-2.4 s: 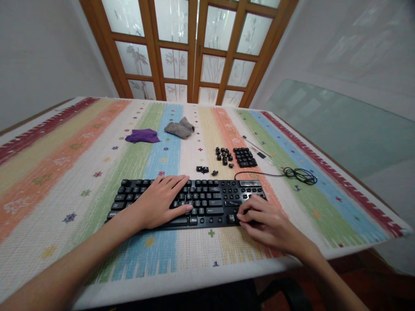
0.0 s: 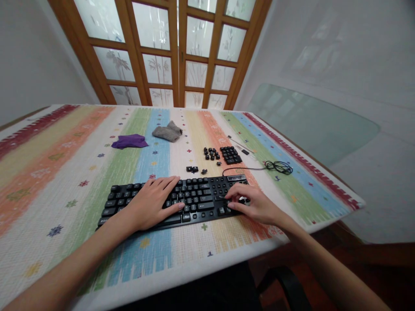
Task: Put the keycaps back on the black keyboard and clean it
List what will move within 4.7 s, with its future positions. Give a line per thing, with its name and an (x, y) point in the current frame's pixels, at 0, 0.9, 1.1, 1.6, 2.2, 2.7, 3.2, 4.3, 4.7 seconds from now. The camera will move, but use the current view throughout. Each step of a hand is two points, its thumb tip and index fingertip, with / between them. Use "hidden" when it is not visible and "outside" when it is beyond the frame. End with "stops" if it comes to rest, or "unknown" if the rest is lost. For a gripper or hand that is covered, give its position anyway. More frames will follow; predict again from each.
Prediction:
black keycap: (219, 163) (219, 163) (219, 163) (219, 163) (218, 164) (225, 173) (234, 208) (233, 208) hidden
right hand: (228, 203)/(227, 202) (226, 202)/(224, 202) (226, 203)/(223, 204) (225, 203)/(230, 201) (219, 165)/(217, 165) (224, 175)/(227, 172) (235, 212)/(238, 213) (232, 201)/(232, 210) (192, 172)/(191, 173)

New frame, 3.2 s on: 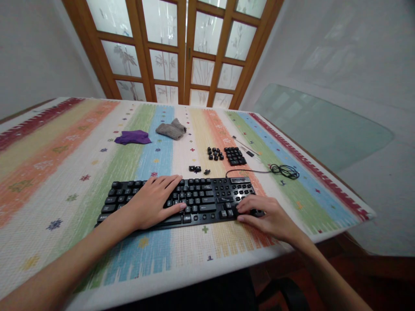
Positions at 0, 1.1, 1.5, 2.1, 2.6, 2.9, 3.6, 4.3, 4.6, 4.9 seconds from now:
black keycap: (191, 168) (191, 168) (191, 168) (190, 172) (196, 220) stops
black keycap: (198, 169) (198, 169) (198, 169) (198, 169) (198, 169) (198, 169) (198, 169) (198, 169) (196, 170) (204, 195)
right hand: (238, 216)/(240, 217) (236, 205)/(235, 214) (195, 171)/(193, 172) (193, 174)/(188, 173) (198, 224)/(196, 223) (200, 218)/(199, 225) (198, 221)/(195, 223) (202, 172)/(199, 172) (199, 171)/(195, 170) (207, 198)/(202, 196)

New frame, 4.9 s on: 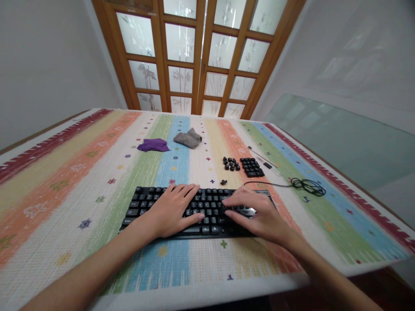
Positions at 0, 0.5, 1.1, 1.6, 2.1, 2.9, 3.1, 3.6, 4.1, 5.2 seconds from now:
black keycap: (225, 206) (225, 230) (224, 229) (224, 230) (224, 229) (224, 229) (224, 229) (224, 229) (224, 229) hidden
black keycap: (223, 182) (223, 182) (223, 182) (223, 182) (223, 181) (235, 205) (235, 229) (233, 229) (234, 228) hidden
right hand: (227, 209)/(223, 207) (231, 239)/(222, 237) (232, 233)/(225, 234) (229, 237)/(226, 239) (228, 181)/(222, 183) (236, 208)/(234, 204) (238, 234)/(233, 230) (235, 233)/(229, 229) (236, 235)/(229, 228) (215, 233)/(216, 209)

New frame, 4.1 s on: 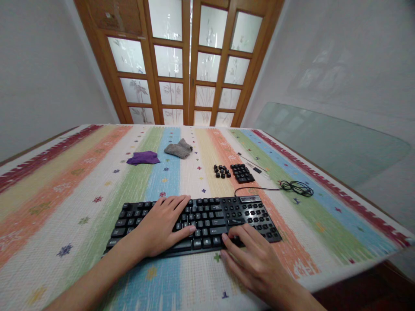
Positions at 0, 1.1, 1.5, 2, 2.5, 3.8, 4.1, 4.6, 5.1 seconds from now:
left hand: (195, 229)/(191, 200) (194, 229)/(193, 199) (191, 229)/(193, 199) (193, 229)/(193, 199) (206, 234)/(209, 201) (231, 238)/(224, 205) (229, 237)/(226, 204) (232, 236)/(227, 203) (233, 236)/(226, 204)
right hand: (228, 246)/(221, 239) (208, 246)/(207, 220) (221, 238)/(211, 222) (223, 235)/(216, 218) (223, 235)/(216, 218) (227, 234)/(218, 219) (229, 224)/(218, 216) (232, 176)/(228, 176) (228, 177)/(227, 177)

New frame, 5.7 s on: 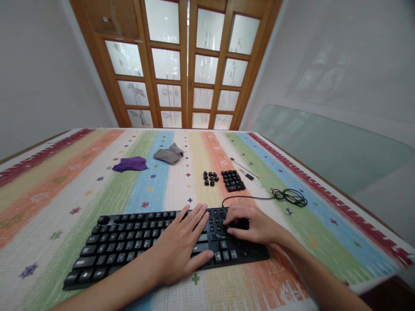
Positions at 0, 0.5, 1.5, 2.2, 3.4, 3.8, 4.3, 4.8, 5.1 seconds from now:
black keycap: (212, 183) (212, 183) (211, 183) (212, 183) (218, 228) (217, 225) (211, 226) (210, 225) hidden
right hand: (227, 229)/(226, 229) (226, 228)/(230, 236) (212, 186)/(209, 185) (214, 185)/(207, 184) (222, 229)/(218, 231) (221, 230)/(217, 237) (208, 258)/(207, 230) (202, 247)/(205, 227) (211, 220)/(217, 227)

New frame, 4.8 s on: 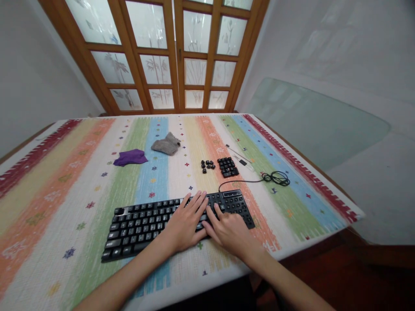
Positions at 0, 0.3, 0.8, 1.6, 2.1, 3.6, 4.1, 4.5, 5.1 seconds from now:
black keycap: (204, 171) (204, 171) (204, 173) (204, 171) (215, 208) stops
left hand: (208, 229)/(209, 203) (214, 231)/(211, 200) (215, 232)/(210, 200) (209, 221)/(209, 199) (209, 221)/(209, 198) (206, 223)/(215, 211) (207, 221)/(215, 211) (209, 217)/(215, 211) (209, 217)/(216, 210)
right hand: (204, 225)/(206, 210) (211, 205)/(216, 209) (206, 177)/(204, 171) (206, 175)/(205, 171) (216, 214)/(214, 211) (216, 213)/(212, 212) (215, 212)/(211, 210) stops

